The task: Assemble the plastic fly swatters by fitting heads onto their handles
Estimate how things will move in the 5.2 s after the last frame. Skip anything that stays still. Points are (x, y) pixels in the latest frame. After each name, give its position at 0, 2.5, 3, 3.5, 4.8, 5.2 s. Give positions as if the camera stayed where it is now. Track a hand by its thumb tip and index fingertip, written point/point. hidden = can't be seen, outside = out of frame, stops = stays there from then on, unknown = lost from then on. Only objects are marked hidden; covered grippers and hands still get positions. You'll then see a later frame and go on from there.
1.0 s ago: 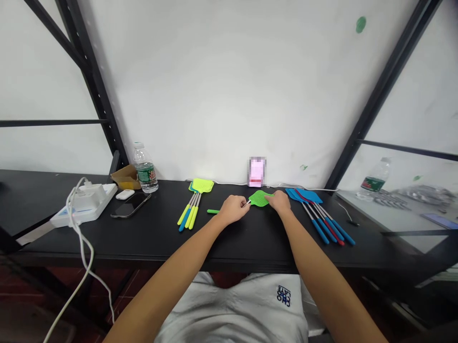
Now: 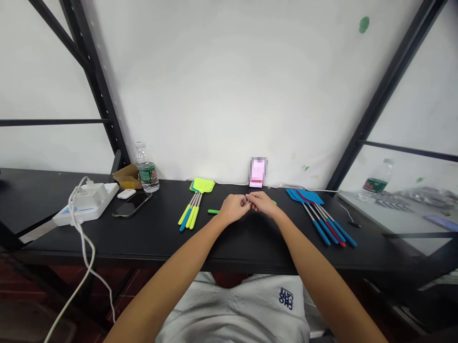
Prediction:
green fly swatter head: (273, 203) (273, 203) (273, 203) (273, 203) (259, 200) (258, 202)
green-grip telescopic swatter handle: (228, 208) (239, 199) stops
left hand: (249, 204)/(246, 209) (227, 185)/(224, 199) (227, 186)/(225, 199) (238, 189)/(236, 206) (242, 199)/(238, 205) (242, 200)/(238, 206)

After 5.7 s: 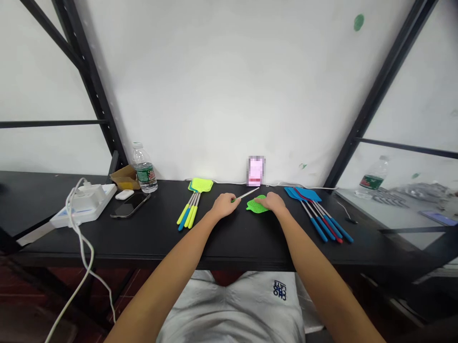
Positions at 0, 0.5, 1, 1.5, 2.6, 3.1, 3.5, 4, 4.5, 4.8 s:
green fly swatter head: (258, 204) (271, 188) (270, 190) (272, 192) (268, 191) (267, 197) (267, 195) (267, 191) (270, 183) (273, 177)
right hand: (257, 199)/(266, 199) (283, 181)/(281, 187) (282, 181)/(280, 188) (280, 182)/(280, 188) (273, 182)/(276, 187) (269, 188)/(274, 192) (269, 187)/(274, 192) (269, 184)/(274, 188) unknown

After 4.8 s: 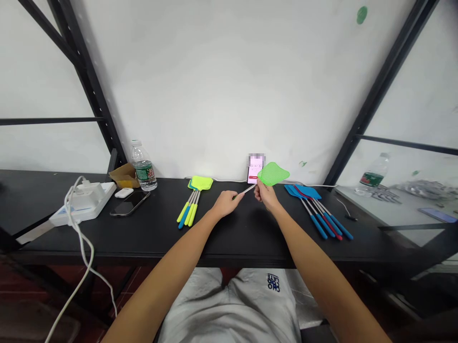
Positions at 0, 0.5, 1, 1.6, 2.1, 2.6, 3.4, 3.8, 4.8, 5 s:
green fly swatter head: (273, 174) (280, 175) (304, 179) (286, 179) (285, 175) (282, 175) (282, 178) (276, 178) stops
right hand: (256, 178)/(259, 190) (262, 177)/(269, 186) (283, 175)/(289, 184) (274, 176)/(274, 186) (271, 175)/(271, 187) (269, 176)/(268, 189) (269, 177)/(272, 189) (261, 178)/(264, 191) (254, 181)/(258, 194) (254, 181)/(259, 193)

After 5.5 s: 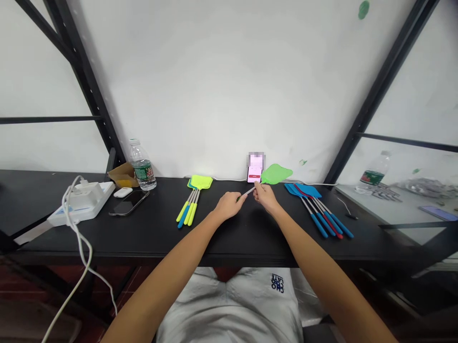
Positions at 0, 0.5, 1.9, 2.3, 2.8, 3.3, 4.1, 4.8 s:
green fly swatter head: (276, 173) (269, 178) (204, 180) stops
green-grip telescopic swatter handle: (242, 195) (243, 199) (198, 210) (198, 211) hidden hidden hidden (198, 207)
blue fly swatter head: (291, 189) (291, 189) (291, 189) (291, 189) (290, 187) (274, 191) (240, 198) (239, 196)
blue-grip telescopic swatter handle: (313, 216) (313, 216) (313, 216) (313, 216) (314, 218) (315, 220) (282, 207) (280, 208)
left hand: (247, 195)/(241, 205) (247, 198)/(243, 203) (205, 197)/(200, 193) (204, 199)/(200, 194) (203, 195)/(192, 187) (201, 195)/(193, 188) (201, 194)/(195, 189) (223, 192)/(218, 189)
right hand: (253, 180)/(258, 193) (248, 185)/(254, 196) (281, 191)/(291, 189) (280, 194)/(289, 192) (283, 194)/(297, 192) (283, 199)/(285, 196) (255, 201)/(258, 198) (258, 203)/(259, 202)

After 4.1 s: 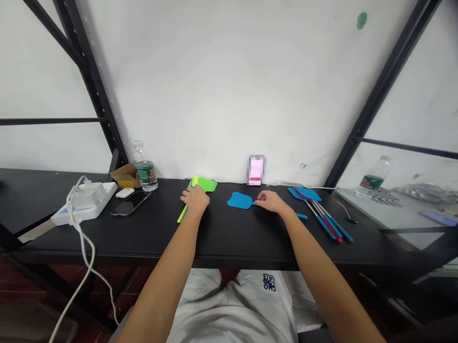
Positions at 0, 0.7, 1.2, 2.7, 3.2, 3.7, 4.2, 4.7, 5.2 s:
left hand: (201, 196)/(196, 190) (224, 194)/(219, 191) (239, 204)/(234, 192) (230, 195)/(231, 191) stops

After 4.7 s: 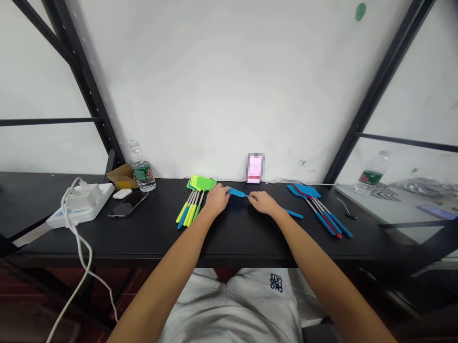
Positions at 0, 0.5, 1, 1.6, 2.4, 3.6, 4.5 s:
blue fly swatter head: (236, 192) (235, 192) (235, 191) (234, 190) (229, 183) (233, 193) (228, 191)
left hand: (229, 193)/(230, 190) (227, 192)/(229, 188) (227, 191)/(228, 187) (226, 191)/(227, 187) (221, 186)/(222, 184) (233, 200)/(225, 196) (225, 197)/(222, 195)

